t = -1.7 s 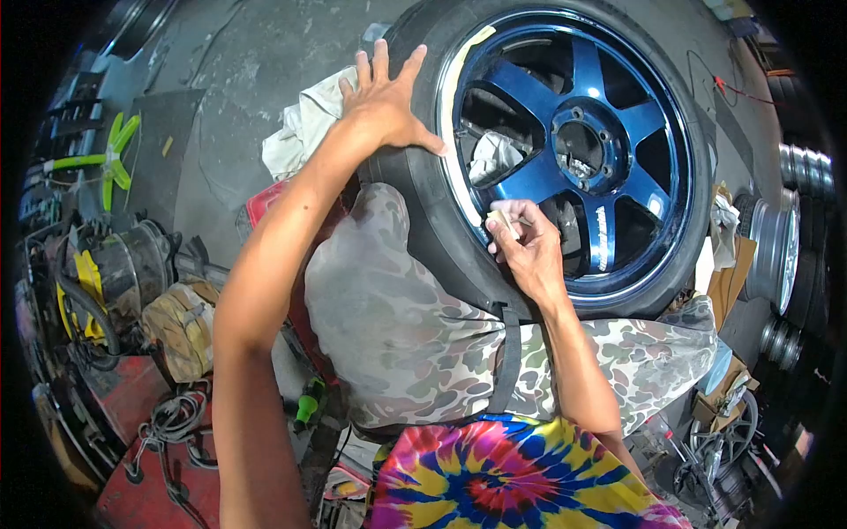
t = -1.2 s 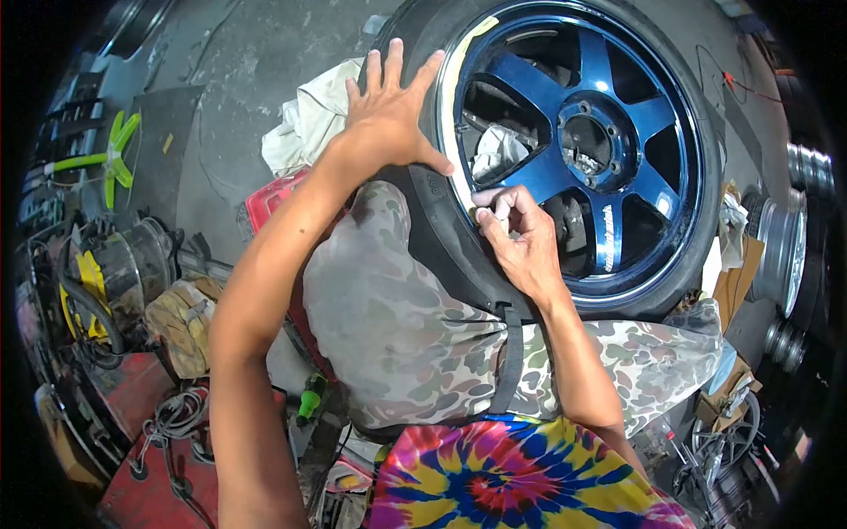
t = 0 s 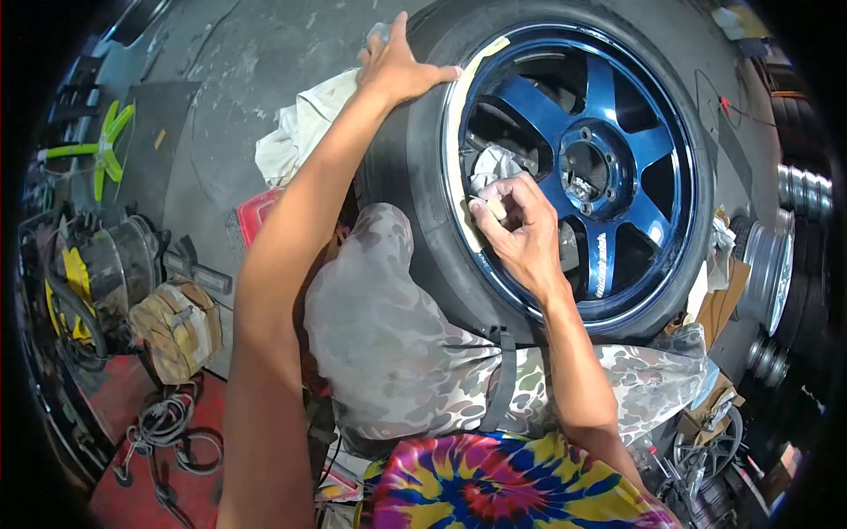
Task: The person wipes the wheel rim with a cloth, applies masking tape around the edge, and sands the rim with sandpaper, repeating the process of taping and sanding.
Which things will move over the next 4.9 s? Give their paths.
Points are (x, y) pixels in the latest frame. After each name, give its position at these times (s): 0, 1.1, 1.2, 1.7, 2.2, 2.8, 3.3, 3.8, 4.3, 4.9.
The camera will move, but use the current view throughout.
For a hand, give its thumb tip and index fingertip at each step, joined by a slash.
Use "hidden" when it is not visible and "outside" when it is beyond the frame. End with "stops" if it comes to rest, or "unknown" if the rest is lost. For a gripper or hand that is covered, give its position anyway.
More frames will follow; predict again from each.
small folded sandpaper piece: (492, 208) (457, 90) (457, 90) (450, 97) (451, 91) (441, 120) (439, 142) (439, 146) (440, 136) (452, 153)
left hand: (447, 67)/(396, 20) (415, 36)/(382, 25) (414, 36)/(382, 25) (413, 41)/(384, 27) (413, 44)/(385, 27) stops
right hand: (476, 204)/(491, 197) (470, 100)/(453, 82) (473, 98)/(455, 81) (467, 110)/(444, 92) (469, 101)/(450, 83) (464, 132)/(451, 124) (461, 160)/(449, 150) (459, 173)/(450, 165) (463, 156)/(456, 148) (471, 180)/(450, 167)

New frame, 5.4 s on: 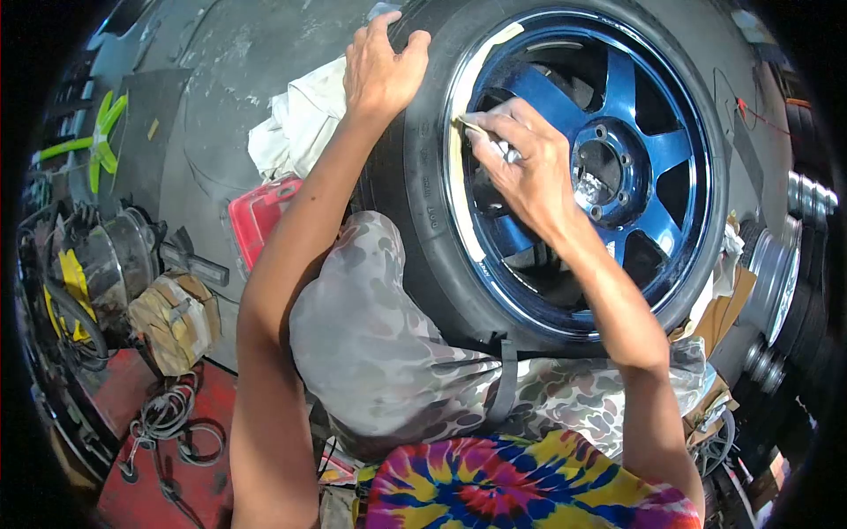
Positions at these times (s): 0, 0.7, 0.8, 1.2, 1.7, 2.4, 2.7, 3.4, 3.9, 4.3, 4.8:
small folded sandpaper piece: (474, 130) (448, 127) (460, 98) (538, 121) (533, 232) hidden hidden hidden hidden hidden hidden
white wiping cloth: (513, 171) (513, 171) (513, 171) (513, 171) (513, 171) (513, 171) (513, 236) (498, 53) (473, 158) (531, 15) (496, 280)
left hand: (421, 33)/(389, 11) (423, 31)/(390, 10) (424, 33)/(392, 13) (422, 30)/(398, 11) (345, 28)/(318, 19) (400, 61)/(363, 31) (406, 66)/(358, 46) (431, 41)/(365, 41) (430, 39)/(368, 42) (413, 33)/(368, 41) (383, 27)/(374, 41)
right hand: (479, 138)/(476, 123) (440, 132)/(453, 122) (450, 99)/(465, 92) (536, 115)/(534, 121) (515, 223)/(527, 230) (514, 248)/(521, 236) (509, 238)/(522, 213) (483, 64)/(512, 35) (458, 202)/(468, 153) outside (522, 307)/(504, 283)

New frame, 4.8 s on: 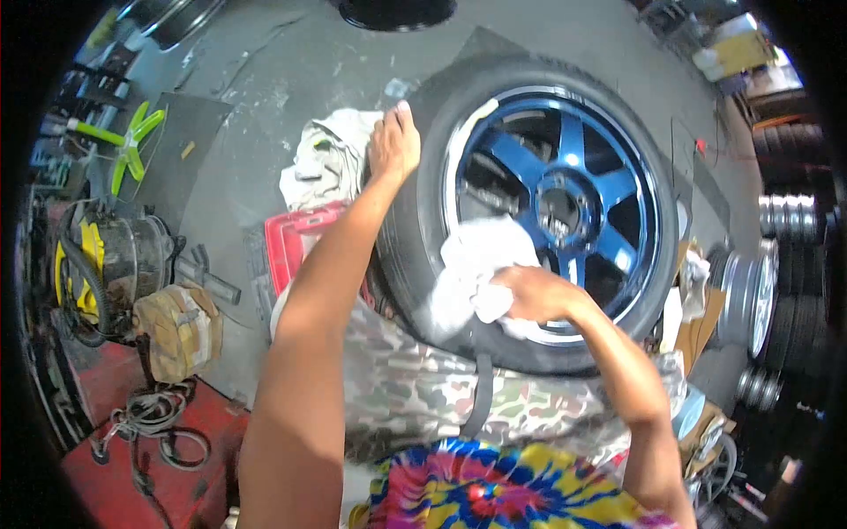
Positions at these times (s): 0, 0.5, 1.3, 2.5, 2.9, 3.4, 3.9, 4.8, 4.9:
white wiping cloth: (479, 267) (521, 194) (524, 283) (526, 314) (523, 336) (523, 338) (616, 295) (465, 166) (479, 133)
strip of yellow masking tape: (450, 179) (450, 179) (450, 179) (450, 179) (445, 191) (447, 179) (508, 148) (356, 148) (359, 145)
left hand: (406, 100)/(395, 111) (420, 101)/(390, 107) (448, 170)/(391, 107) (459, 134)/(452, 76) (490, 104)/(491, 93) (487, 84)/(473, 87) unknown
right hand: (502, 303)/(486, 288) (585, 280)/(592, 263) (496, 312)/(507, 291) (496, 350)/(500, 337) (502, 391)/(495, 378) (499, 388)/(492, 373) (636, 314)/(629, 302) (459, 133)/(471, 130) (486, 96)/(500, 101)

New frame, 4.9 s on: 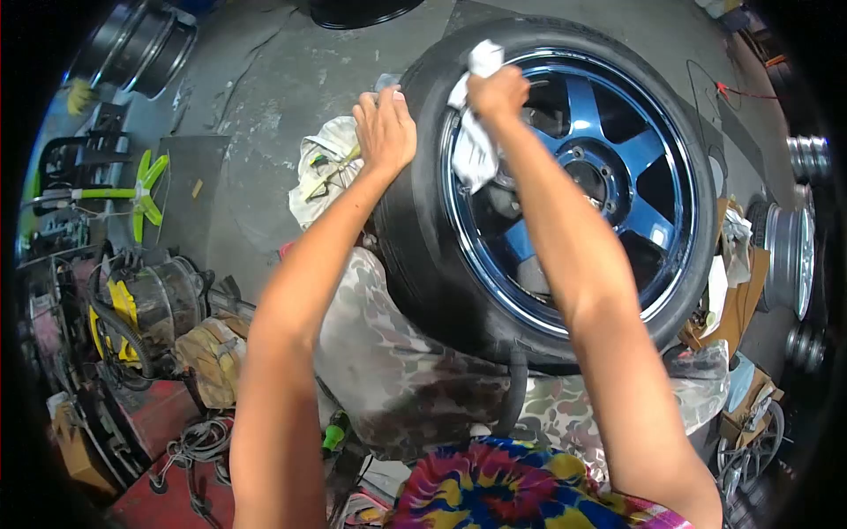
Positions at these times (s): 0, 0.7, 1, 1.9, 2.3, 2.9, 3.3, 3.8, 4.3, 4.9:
white wiping cloth: (476, 116) (461, 158) (471, 183) (451, 134) (739, 115) (614, 332) (605, 323) (603, 320) (598, 318) (597, 312)
strip of yellow masking tape: (344, 161) (350, 159) (349, 158) (349, 161) (346, 162) (340, 158) (341, 152) (343, 146) (344, 139) (391, 89)
left hand: (398, 94)/(394, 83) (401, 93)/(395, 84) (402, 94)/(395, 84) (402, 94)/(393, 84) (403, 92)/(390, 91) (399, 94)/(386, 93) (394, 94)/(379, 100) (395, 95)/(380, 113) (396, 96)/(386, 93) (405, 96)/(395, 100)
right hand: (473, 75)/(491, 77) (453, 165)/(460, 156) (452, 202)/(457, 199) (450, 123)/(462, 104) (761, 178)/(767, 167) (594, 368)/(590, 350) (598, 396)/(587, 358) (599, 387)/(592, 354) (566, 381)/(576, 351) (583, 333)/(577, 314)

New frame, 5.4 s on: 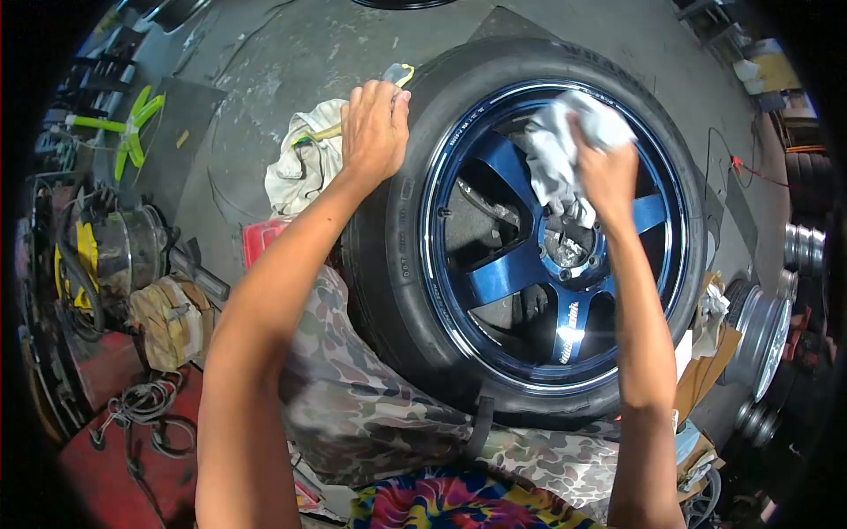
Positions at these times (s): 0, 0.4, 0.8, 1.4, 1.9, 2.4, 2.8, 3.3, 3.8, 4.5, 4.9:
white wiping cloth: (569, 148) (468, 145) (593, 74) (582, 73) (580, 387) (447, 290) (505, 145) (538, 403) (455, 252) (296, 261) (296, 261)
strip of yellow masking tape: (331, 132) (332, 130) (332, 129) (338, 130) (336, 129) (339, 128) (409, 79) (320, 133) stops
red plastic crate: (262, 243) (262, 243) (262, 243) (262, 243) (262, 243) (262, 243) (262, 243) (313, 309) (299, 292) (241, 216) (241, 216)
left hand: (406, 94)/(399, 94) (405, 96)/(399, 96) (404, 93)/(397, 94) (408, 91)/(397, 90) (404, 92)/(396, 90) (407, 91)/(399, 89) (381, 88)/(387, 90) (251, 227)/(259, 213) (210, 240)/(205, 230) (257, 291)/(255, 285) (243, 241)/(244, 244)
right hand: (572, 116)/(577, 105) (449, 241)/(433, 220) (557, 90)/(556, 74) (550, 79)/(562, 73) (600, 406)/(603, 391) (438, 284)/(447, 252) (500, 91)/(524, 90) (514, 438)/(523, 407) (433, 277)/(444, 216) (282, 321)/(297, 298) (441, 410)/(445, 404)

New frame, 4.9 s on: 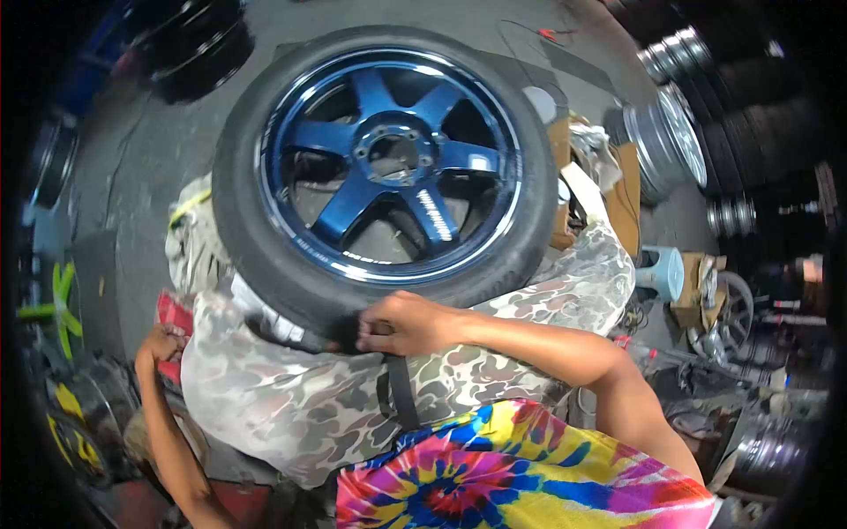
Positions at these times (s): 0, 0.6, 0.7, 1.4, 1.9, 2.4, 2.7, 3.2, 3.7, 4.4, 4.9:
roll of masking tape: hidden hidden hidden hidden hidden hidden hidden (635, 256) (643, 222) (463, 203) (526, 201)
left hand: (177, 330)/(180, 332) (436, 222)/(417, 238) (430, 212)/(407, 234) (441, 197)/(431, 205) (443, 194)/(429, 202) (450, 193)/(435, 201) (450, 193)/(440, 202) (458, 210)/(426, 228) (620, 252)/(603, 191) (450, 177)/(456, 164) (485, 188)/(481, 169)
right hand: (364, 339)/(368, 334) (647, 267)/(640, 266) (601, 285)/(593, 284) (534, 268)/(523, 274) (524, 272)/(522, 280) (597, 240)/(594, 241) (582, 241)/(580, 232) (641, 242)/(648, 254) (663, 230)/(654, 216) (520, 267)/(513, 230) (522, 258)/(532, 234)

